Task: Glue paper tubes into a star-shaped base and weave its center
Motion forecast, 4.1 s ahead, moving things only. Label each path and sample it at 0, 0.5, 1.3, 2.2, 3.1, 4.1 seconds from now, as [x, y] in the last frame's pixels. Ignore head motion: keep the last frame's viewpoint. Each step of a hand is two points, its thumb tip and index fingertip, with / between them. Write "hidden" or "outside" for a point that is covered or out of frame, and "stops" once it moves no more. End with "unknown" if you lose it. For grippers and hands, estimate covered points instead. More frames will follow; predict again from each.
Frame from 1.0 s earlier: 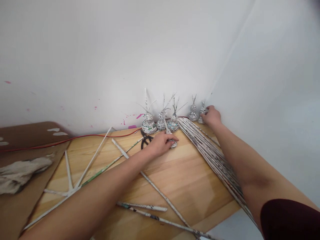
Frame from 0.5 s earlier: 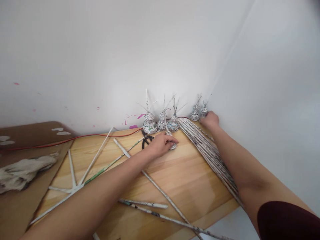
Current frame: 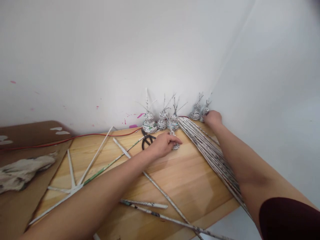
small woven newspaper ornament: [174, 143] [174, 144] [176, 145] [187, 136] [202, 115] [192, 125]
black scissors: [147, 140] [147, 140] [147, 140] [147, 140] [147, 140] [150, 148]
left hand: [173, 143]/[181, 143] [174, 144]/[180, 144] [175, 145]/[182, 145] [177, 145]/[187, 152] outside unknown
right hand: [203, 116]/[205, 116] [196, 118]/[201, 117] [200, 115]/[201, 115] [185, 142]/[186, 138] [201, 118]/[210, 115] [152, 155]/[160, 155]

